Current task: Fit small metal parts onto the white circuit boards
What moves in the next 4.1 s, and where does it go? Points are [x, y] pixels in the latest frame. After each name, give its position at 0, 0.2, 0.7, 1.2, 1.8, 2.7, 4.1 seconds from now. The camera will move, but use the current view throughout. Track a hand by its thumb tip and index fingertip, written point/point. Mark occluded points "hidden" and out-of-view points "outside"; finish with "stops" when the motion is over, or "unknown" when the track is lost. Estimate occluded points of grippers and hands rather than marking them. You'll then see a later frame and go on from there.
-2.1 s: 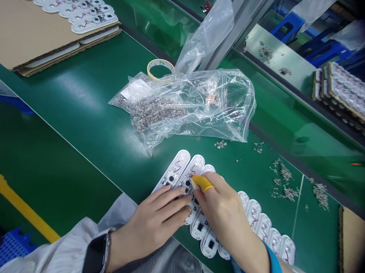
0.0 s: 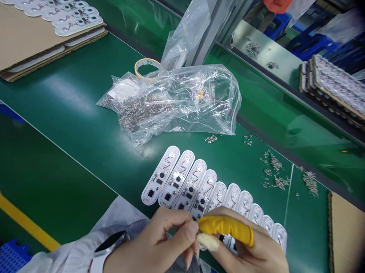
clear plastic bag of metal parts: [179, 102] [179, 102] [179, 102] [179, 102] [179, 102] [172, 99] [173, 100]
left hand: [198, 226]/[192, 265] [199, 235]/[203, 233] [188, 219]/[196, 213] [182, 222]/[195, 210] [181, 209]/[195, 191] [165, 132]/[156, 96] [213, 248]/[205, 267]
right hand: [200, 226]/[201, 232] [205, 191]/[203, 194] [201, 186]/[199, 195] [212, 181]/[208, 176] [222, 137]/[235, 127] [222, 134]/[219, 131] [219, 218]/[221, 221]

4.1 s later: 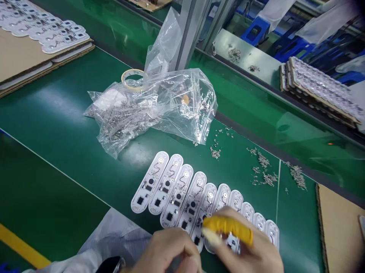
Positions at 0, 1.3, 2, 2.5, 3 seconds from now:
left hand: [196, 251]/[192, 271] [199, 255]/[200, 236] [200, 254]/[200, 235] [198, 234]/[197, 234] [211, 255]/outside
right hand: [204, 220]/[206, 222] [203, 150]/[205, 146] [216, 134]/[218, 136] unknown

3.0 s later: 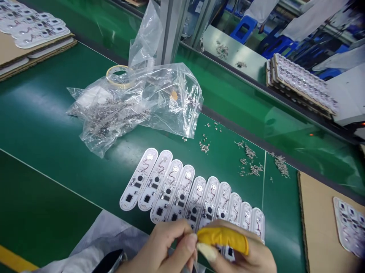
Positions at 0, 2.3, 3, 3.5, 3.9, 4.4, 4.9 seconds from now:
left hand: [195, 242]/[192, 265] [222, 260]/[213, 267] [209, 245]/[215, 237] [209, 246]/[213, 237] [213, 252]/[214, 238] [200, 226]/[200, 236] [224, 265]/outside

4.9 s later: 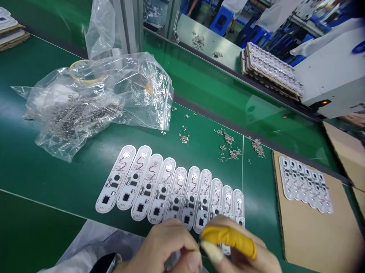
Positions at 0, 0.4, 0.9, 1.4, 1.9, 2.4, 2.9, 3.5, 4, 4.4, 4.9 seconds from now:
left hand: [196, 247]/[191, 266] [201, 237]/[208, 228] [201, 237]/[207, 227] [201, 236]/[207, 227] [206, 244]/[207, 229] [203, 237]/[207, 227] [204, 240]/[206, 227] [201, 240]/[196, 250] [232, 257]/outside [219, 247]/[223, 238] [220, 248]/[225, 237]

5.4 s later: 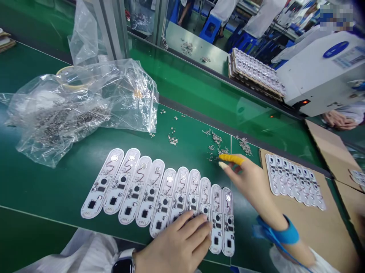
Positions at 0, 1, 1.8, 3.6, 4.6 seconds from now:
left hand: [213, 262]/[211, 237] [205, 243]/[209, 236] [203, 241]/[208, 236] [237, 269]/outside [223, 261]/[224, 240]
right hand: [221, 161]/[220, 159] [197, 143]/[193, 139] [183, 150]/[179, 149] unknown

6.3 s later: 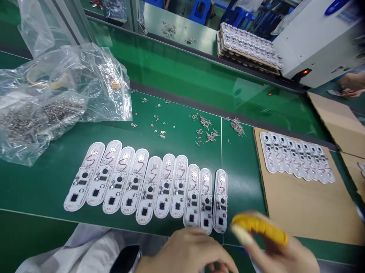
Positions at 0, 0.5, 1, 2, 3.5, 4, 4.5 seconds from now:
white oval circuit board: [179, 187] [179, 187] [179, 187] [179, 187] [175, 211] [177, 214] [176, 119]
white oval circuit board: [192, 197] [192, 197] [192, 197] [192, 197] [189, 218] [190, 226] [193, 128]
white oval circuit board: [206, 201] [206, 201] [206, 201] [206, 201] [205, 231] [216, 171] [227, 115]
white oval circuit board: [220, 201] [220, 201] [220, 201] [220, 201] [218, 222] [229, 169] [240, 110]
left hand: [234, 271]/[229, 272] [220, 241]/[228, 229] [220, 242]/[228, 228] [219, 241]/[229, 229] [186, 258]/[199, 246] outside/[196, 262] [187, 112]/[199, 107]

